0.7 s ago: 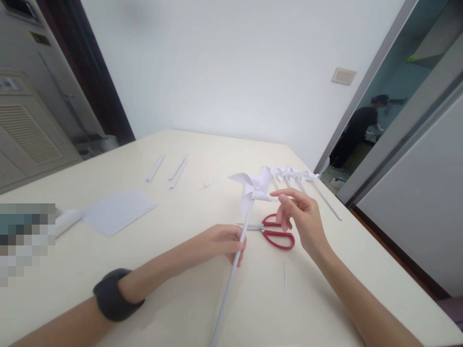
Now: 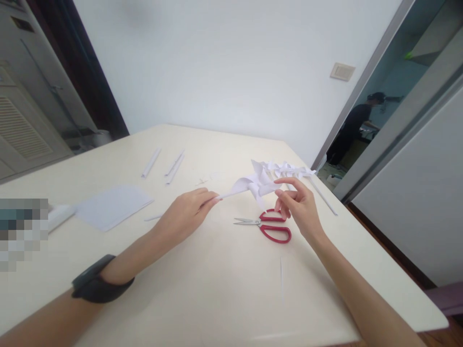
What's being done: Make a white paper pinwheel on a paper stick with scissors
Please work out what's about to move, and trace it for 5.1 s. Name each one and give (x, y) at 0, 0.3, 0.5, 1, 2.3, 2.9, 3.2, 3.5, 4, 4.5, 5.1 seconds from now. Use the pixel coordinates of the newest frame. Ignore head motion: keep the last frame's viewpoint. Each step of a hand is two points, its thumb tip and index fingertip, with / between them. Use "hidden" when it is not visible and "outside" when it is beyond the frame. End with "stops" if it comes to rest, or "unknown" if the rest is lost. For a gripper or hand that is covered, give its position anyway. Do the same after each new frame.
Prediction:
white paper pinwheel on a paper stick: (257, 186) (256, 189) (257, 189) (258, 192) (242, 227) (242, 225) (240, 226) (240, 227) (236, 246) (256, 216) (226, 147)
left hand: (219, 199)/(222, 205) (220, 201)/(222, 205) (220, 202)/(223, 204) (219, 204)/(221, 204) (203, 195)/(216, 199) (208, 195)/(216, 195) (210, 199)/(216, 197) (208, 198)/(214, 198) (211, 206)/(220, 207) (216, 203)/(220, 202) (218, 197)/(217, 196)
right hand: (278, 190)/(275, 185) (271, 197)/(267, 196) (271, 197)/(265, 199) (271, 197)/(266, 203) (265, 230)/(258, 225) (256, 230)/(256, 233) (254, 232)/(252, 233) (254, 228)/(253, 227) (252, 244)/(238, 228) (272, 197)/(264, 194) (246, 231)/(237, 221)

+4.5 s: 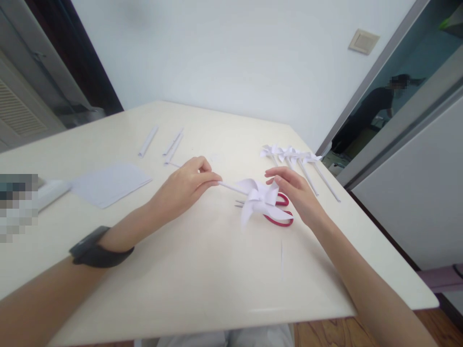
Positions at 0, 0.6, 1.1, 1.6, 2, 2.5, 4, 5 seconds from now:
white paper pinwheel on a paper stick: (258, 198) (229, 118) (176, 160) (221, 153) (214, 166) (214, 168) (210, 169) (205, 164)
left hand: (217, 182)/(221, 183) (220, 175)/(218, 175) (235, 193)/(237, 190) (195, 155)/(205, 153) (197, 152)/(208, 153) (207, 166)/(213, 166) (210, 170)/(214, 164) (202, 164)/(203, 163)
right hand: (277, 179)/(268, 176) (248, 212)/(239, 202) (245, 213)/(238, 222) (263, 192)/(259, 202) (265, 196)/(262, 204) (263, 205)/(260, 200) (267, 189)/(266, 185) (271, 185)/(271, 186)

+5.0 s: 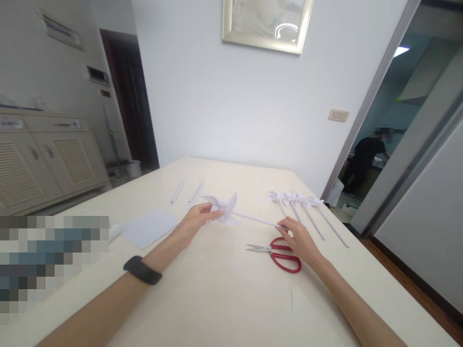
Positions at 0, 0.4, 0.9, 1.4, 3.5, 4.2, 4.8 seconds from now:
left hand: (224, 212)/(224, 210) (221, 211)/(224, 211) (221, 209)/(225, 209) (214, 203)/(220, 204) unknown

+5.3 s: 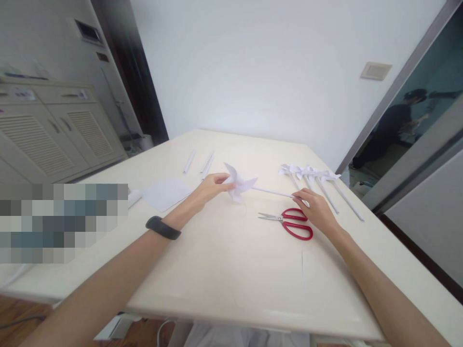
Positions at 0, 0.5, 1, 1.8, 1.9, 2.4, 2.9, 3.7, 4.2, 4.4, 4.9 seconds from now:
white paper pinwheel on a paper stick: (238, 184) (238, 185) (238, 184) (235, 174) (234, 176) (234, 174) (234, 174) (225, 166) stops
left hand: (237, 184)/(239, 181) (235, 183)/(236, 183) (237, 183)/(237, 182) (229, 175)/(234, 175) (230, 176)/(234, 175) (231, 177)/(234, 179) (232, 177)/(235, 179) (225, 170)/(229, 170) (222, 170)/(225, 168) stops

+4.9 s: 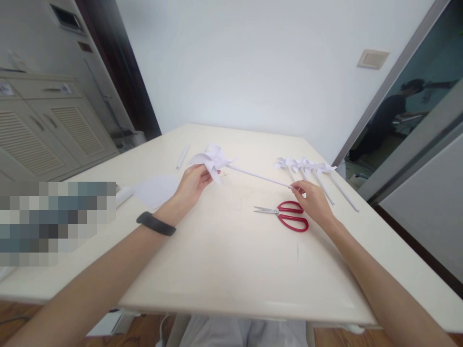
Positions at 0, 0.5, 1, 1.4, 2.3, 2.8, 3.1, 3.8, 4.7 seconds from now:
white paper pinwheel on a paper stick: (214, 161) (217, 164) (208, 153) (198, 147) (241, 192) (248, 210) (251, 217) (252, 216) (252, 212)
left hand: (213, 162)/(216, 160) (215, 164)/(218, 163) (207, 154)/(211, 153) (198, 151)/(197, 151) (242, 187)/(241, 191) (249, 210)/(251, 209) (253, 218)/(256, 218) (253, 219)/(260, 216) (253, 212)/(255, 214)
right hand: (291, 191)/(291, 189) (291, 192)/(292, 189) (283, 197)/(282, 201) (260, 224)/(264, 230) (273, 214)/(271, 213) (270, 208)/(267, 211) (278, 211)/(271, 202) (264, 219)/(259, 214) (265, 215)/(260, 208)

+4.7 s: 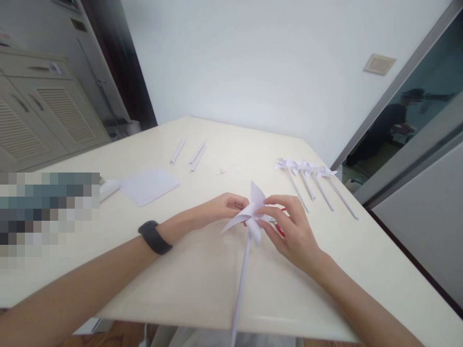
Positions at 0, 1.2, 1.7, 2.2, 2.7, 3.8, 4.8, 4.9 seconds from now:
white paper pinwheel on a paper stick: (251, 216) (232, 169) (241, 158) (249, 148) (255, 145) (264, 181) (270, 188) (272, 189)
left hand: (252, 216)/(254, 218) (234, 183)/(235, 178) (249, 201)/(253, 202) (255, 222)/(257, 221) (257, 220)/(255, 217) (265, 260)/(258, 259) (261, 269)/(252, 264) (260, 271)/(252, 267)
right hand: (265, 220)/(260, 213) (251, 246)/(249, 244) (252, 237)/(252, 235) (251, 233)/(252, 236) (251, 239)/(255, 235) (283, 192)/(280, 203) (293, 189)/(283, 193) (293, 188)/(283, 191)

